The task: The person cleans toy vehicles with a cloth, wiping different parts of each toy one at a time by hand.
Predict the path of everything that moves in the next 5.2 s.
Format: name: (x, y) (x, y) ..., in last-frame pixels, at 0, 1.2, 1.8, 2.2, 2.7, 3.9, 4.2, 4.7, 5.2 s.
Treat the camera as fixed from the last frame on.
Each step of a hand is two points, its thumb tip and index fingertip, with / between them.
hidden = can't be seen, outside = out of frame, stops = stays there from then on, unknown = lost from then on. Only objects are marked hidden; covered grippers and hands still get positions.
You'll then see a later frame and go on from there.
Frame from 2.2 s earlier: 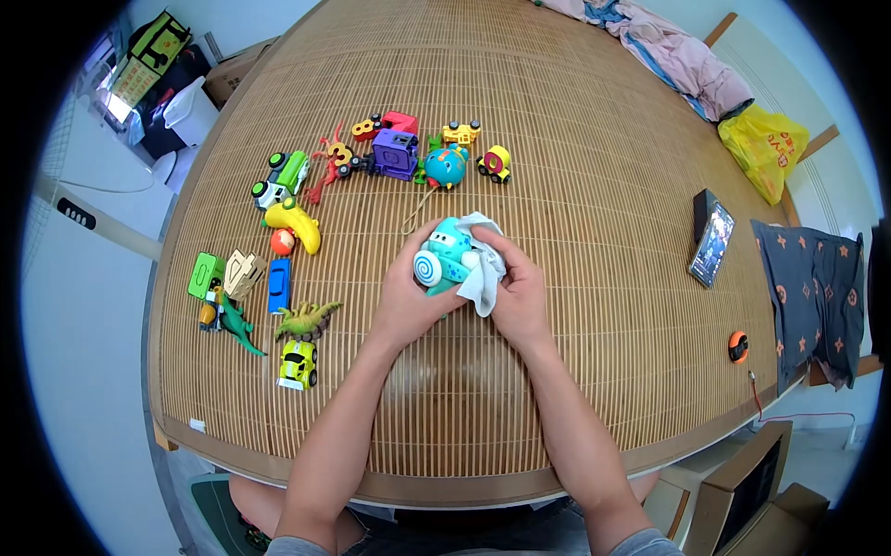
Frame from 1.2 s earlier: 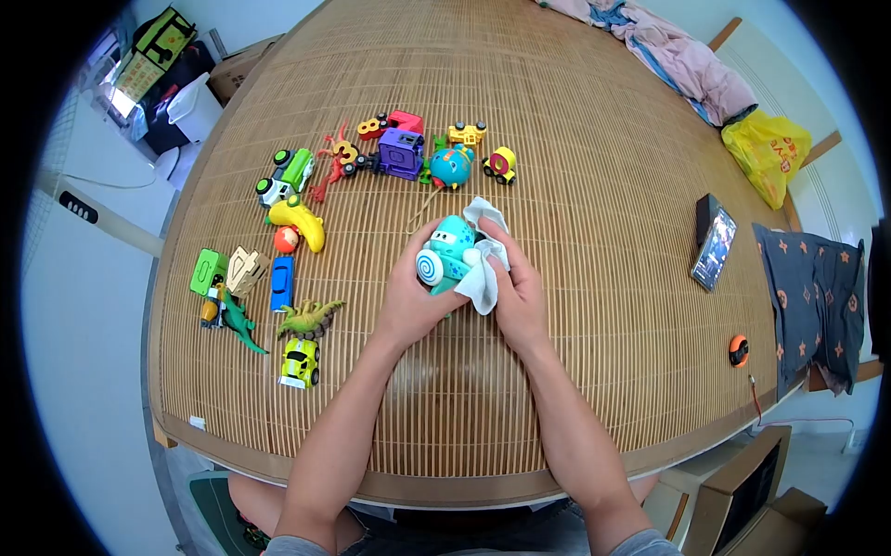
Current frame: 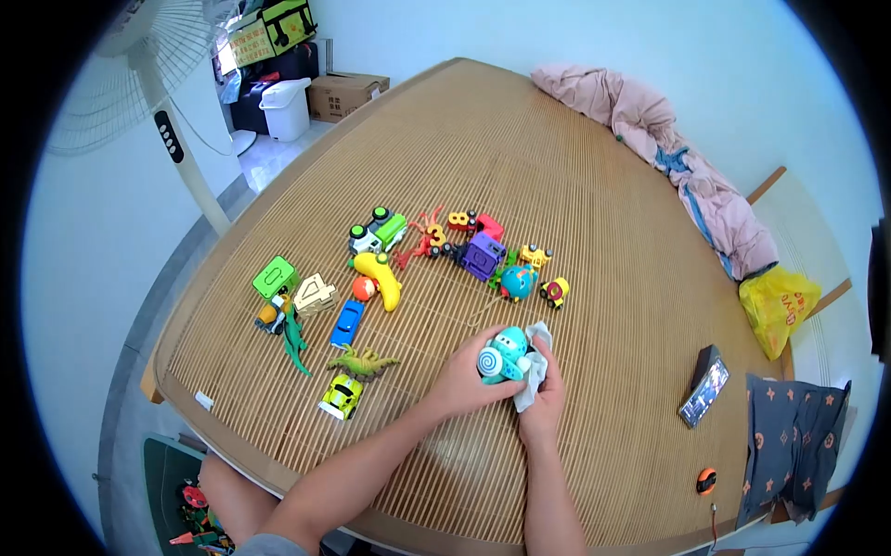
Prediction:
white cleaning cloth: (533, 368) (537, 371) (539, 369) (536, 367) (542, 369) (552, 377) (546, 382) stops
left hand: (518, 386)/(503, 329) (517, 386)/(501, 333) (519, 388)/(502, 335) (515, 384)/(499, 334) (520, 385)/(502, 334) (519, 398)/(519, 346) (518, 387)/(512, 339) (520, 390)/(514, 341) (515, 380)/(501, 333)
right hand: (515, 367)/(533, 338) (535, 364)/(540, 342) (535, 363)/(539, 342) (535, 361)/(538, 341) (539, 361)/(542, 341) (553, 364)/(541, 353) (542, 365)/(535, 346) stops

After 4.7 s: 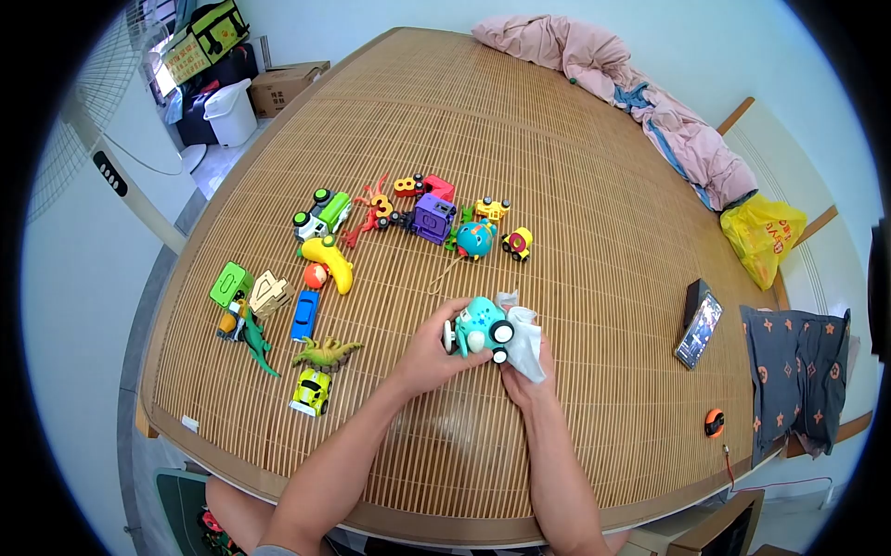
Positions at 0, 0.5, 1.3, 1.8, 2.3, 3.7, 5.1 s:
teal toy vehicle with spiral disc: (479, 328) (477, 325) (478, 335) (462, 319) (468, 324) stops
white cleaning cloth: (523, 342) (520, 341) (519, 330) (496, 345) (505, 334) (494, 336) (492, 341)
left hand: (491, 356)/(478, 303) (485, 346)/(462, 297) (497, 368)/(473, 290) (485, 339)/(460, 289) (489, 357)/(471, 294) (495, 366)/(474, 297) (488, 351)/(469, 296)
right hand: (522, 323)/(510, 307) (516, 324)/(507, 307) (506, 323)/(509, 305) (505, 327)/(502, 307) (515, 319)/(511, 307) (506, 319)/(503, 309) (495, 328)/(494, 306)

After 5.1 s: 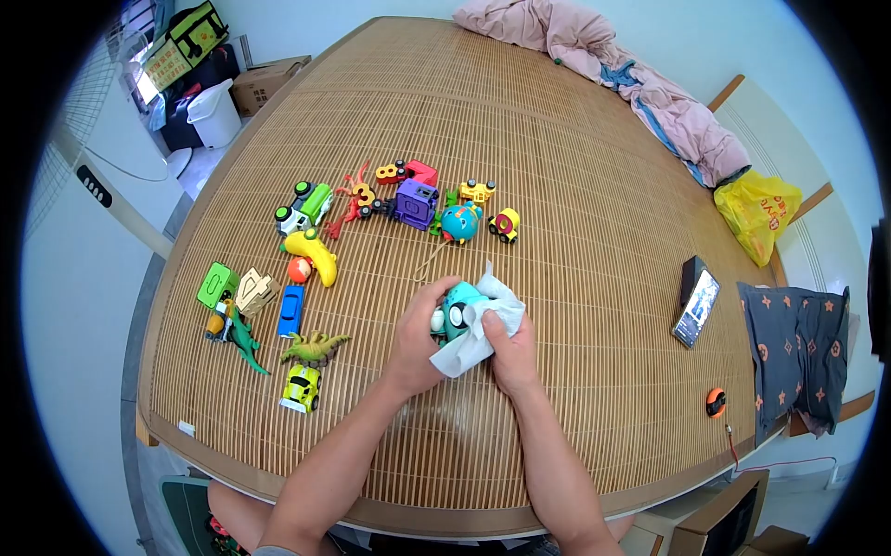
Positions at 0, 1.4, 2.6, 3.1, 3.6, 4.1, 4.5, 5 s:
teal toy vehicle with spiral disc: (458, 314) (464, 320) (471, 330) (466, 322) (458, 315) stops
right hand: (483, 313)/(481, 290) (489, 318)/(486, 298) (500, 312)/(492, 298) (496, 312)/(486, 291) (474, 328)/(478, 289) stops

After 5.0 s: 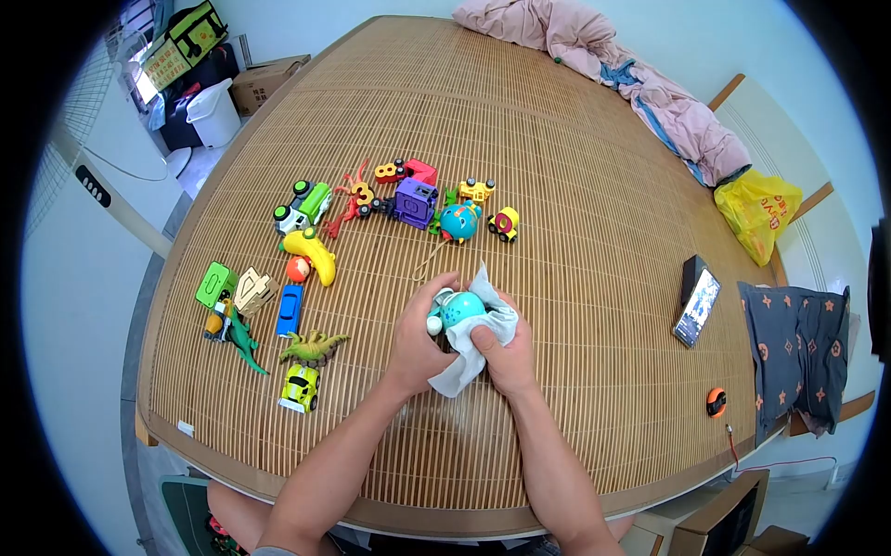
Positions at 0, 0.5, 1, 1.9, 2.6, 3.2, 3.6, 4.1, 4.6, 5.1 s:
teal toy vehicle with spiral disc: (458, 313) (457, 313) (457, 316) (467, 328) (462, 316) (467, 323) (485, 351) stops
white cleaning cloth: (479, 330) (480, 329) (482, 329) (491, 334) (474, 331) (496, 311) (520, 298) (501, 300) (507, 299) (510, 299)
left hand: (478, 342)/(452, 277) (478, 344)/(453, 278) (481, 343)/(453, 279) (487, 351)/(472, 289) (467, 337)/(461, 287) (476, 351)/(473, 291) (481, 373)/(501, 308) (479, 377)/(496, 319) (482, 370)/(493, 322) (479, 368)/(491, 316)

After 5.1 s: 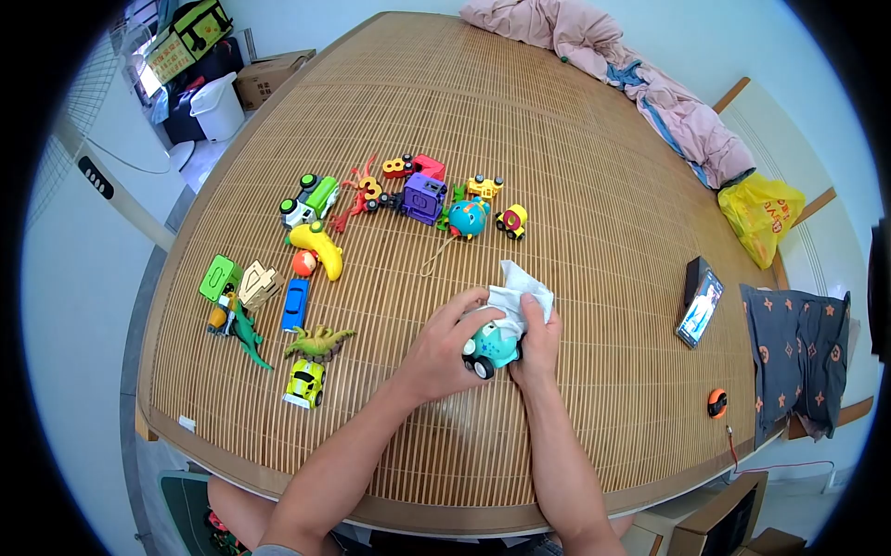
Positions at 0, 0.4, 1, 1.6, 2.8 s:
teal toy vehicle with spiral disc: (490, 347) (477, 329) (483, 337) (471, 310) (467, 304)
white cleaning cloth: (518, 296) (504, 294) (498, 296) (503, 279) (497, 276)
left hand: (487, 365)/(500, 313) (487, 351)/(475, 282) (485, 351)/(487, 286) (488, 338)/(471, 283) (481, 325)/(465, 281)
right hand: (525, 296)/(514, 285) (510, 314)/(505, 289) (513, 299)/(493, 294) (522, 306)/(493, 274) (509, 298)/(491, 272)

